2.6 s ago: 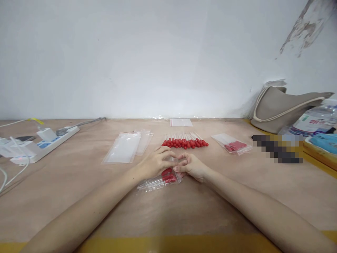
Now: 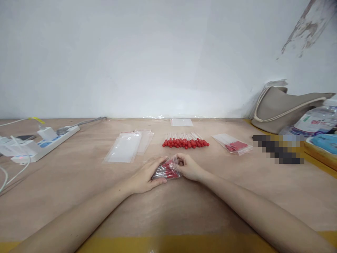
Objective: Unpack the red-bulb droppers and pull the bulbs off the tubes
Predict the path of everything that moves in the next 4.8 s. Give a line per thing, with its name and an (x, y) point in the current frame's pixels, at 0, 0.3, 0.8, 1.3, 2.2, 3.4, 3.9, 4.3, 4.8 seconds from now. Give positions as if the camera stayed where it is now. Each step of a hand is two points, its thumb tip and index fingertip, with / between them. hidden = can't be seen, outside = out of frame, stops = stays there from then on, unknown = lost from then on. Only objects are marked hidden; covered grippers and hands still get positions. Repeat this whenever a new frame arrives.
red-bulb dropper: (174, 162) (179, 157) (205, 126) (194, 138) (193, 139) hidden hidden hidden hidden
bunch of red-bulb droppers: hidden hidden (168, 171) (168, 172) (168, 172) (176, 169) (180, 162) (183, 157) (212, 129)
right hand: (169, 167)/(171, 164) (176, 159)/(181, 157) (209, 127)/(211, 124) (196, 140)/(190, 137) (174, 180)/(169, 172) (179, 179)/(172, 170) (180, 169)/(178, 162) (185, 160)/(183, 155) (212, 131)/(213, 128)

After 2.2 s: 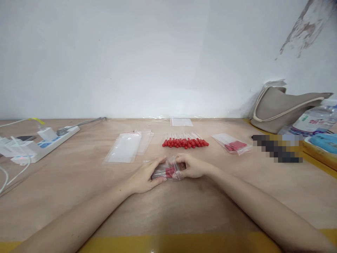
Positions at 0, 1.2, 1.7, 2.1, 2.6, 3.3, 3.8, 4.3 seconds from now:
bunch of red-bulb droppers: (168, 172) (176, 169) (180, 162) (183, 157) (211, 129) (207, 138) (208, 141) (208, 141)
right hand: (174, 179)/(169, 171) (179, 179)/(172, 170) (180, 169)/(178, 162) (184, 160)/(183, 155) (212, 131)/(212, 128) (208, 142)/(205, 137) (207, 150)/(205, 138) (178, 163)/(172, 156)

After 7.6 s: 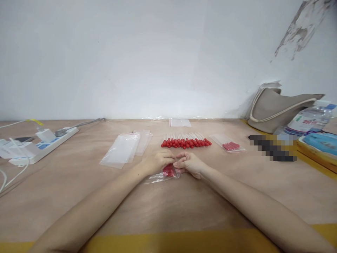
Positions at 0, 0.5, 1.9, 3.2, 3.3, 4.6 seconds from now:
clear zip bag: (164, 172) (163, 174) (161, 174) (164, 168) (163, 168) (164, 165)
left hand: (176, 164)/(178, 164) (173, 161)/(175, 163) (172, 163)/(173, 164) (162, 175)/(165, 158) (162, 174)/(164, 158) (162, 172)/(164, 157)
right hand: (173, 166)/(177, 158) (173, 165)/(175, 165) (175, 165)/(174, 167) (170, 164)/(168, 163) (169, 164)/(166, 163) (209, 136)/(208, 134)

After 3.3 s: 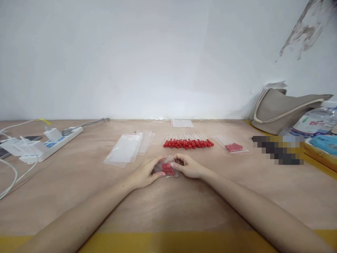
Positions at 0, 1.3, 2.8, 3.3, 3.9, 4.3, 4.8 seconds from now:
red-bulb dropper: hidden hidden hidden (172, 167) (188, 148) (208, 136) (210, 138)
right hand: (171, 164)/(168, 163) (211, 136)/(210, 134) (209, 137)/(207, 137) (178, 164)/(174, 164) (197, 145)/(193, 144) (213, 137)/(211, 135) (209, 138)/(207, 138)

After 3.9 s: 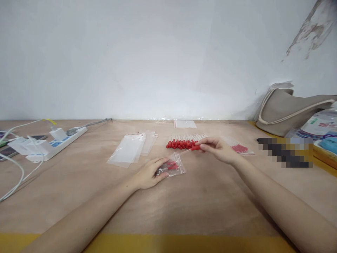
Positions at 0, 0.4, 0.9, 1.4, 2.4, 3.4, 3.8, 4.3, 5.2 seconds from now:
clear zip bag: (170, 167) (170, 166) (170, 167) (169, 170) (171, 171) (167, 173) (165, 173) (165, 173) (129, 146)
clear zip bag with droppers: (237, 147) (237, 147) (237, 147) (237, 147) (237, 147) (237, 147) (237, 147) (237, 147) (241, 158)
red-bulb dropper: (193, 149) (212, 137) (214, 139) (214, 141) hidden hidden hidden hidden hidden
pair of red-bulb droppers: (170, 167) (170, 167) (170, 167) (171, 169) (190, 157) (161, 145) (156, 143) stops
left hand: (168, 174)/(171, 159) (167, 174)/(171, 160) (168, 175)/(171, 159) (167, 180)/(172, 161) (169, 180)/(173, 159) (163, 181)/(174, 170) (163, 181)/(175, 176) (163, 180)/(171, 174) (129, 139)/(123, 135)
right hand: (201, 146)/(197, 145) (217, 138)/(215, 136) (213, 139)/(211, 139) (178, 173)/(176, 169) (195, 154)/(192, 152) (162, 147)/(161, 145) (175, 165)/(172, 159) (182, 164)/(179, 159) (239, 159)/(244, 155)

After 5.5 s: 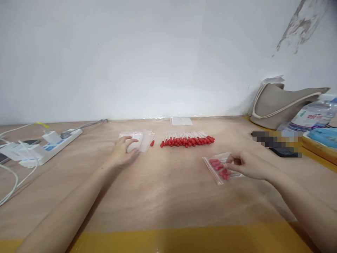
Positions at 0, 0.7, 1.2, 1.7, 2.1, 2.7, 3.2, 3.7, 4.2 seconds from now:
clear zip bag: (130, 142) (123, 147) stops
clear zip bag with droppers: (223, 168) (174, 163) (175, 162) (179, 168) (178, 169) stops
left hand: (138, 148)/(137, 141) (160, 157)/(159, 153) (169, 161)/(163, 153) (173, 166)/(169, 156) (171, 164)/(169, 159) (171, 162)/(164, 156) (166, 163)/(172, 159) (168, 165)/(171, 165) (167, 165)/(169, 166)
right hand: (226, 167)/(228, 166) (174, 171)/(170, 156) (175, 168)/(171, 156) (171, 159)/(166, 161) (171, 161)/(169, 161) (171, 161)/(168, 161) (173, 160)/(171, 162) (173, 161)/(168, 162) (171, 163)/(169, 165)

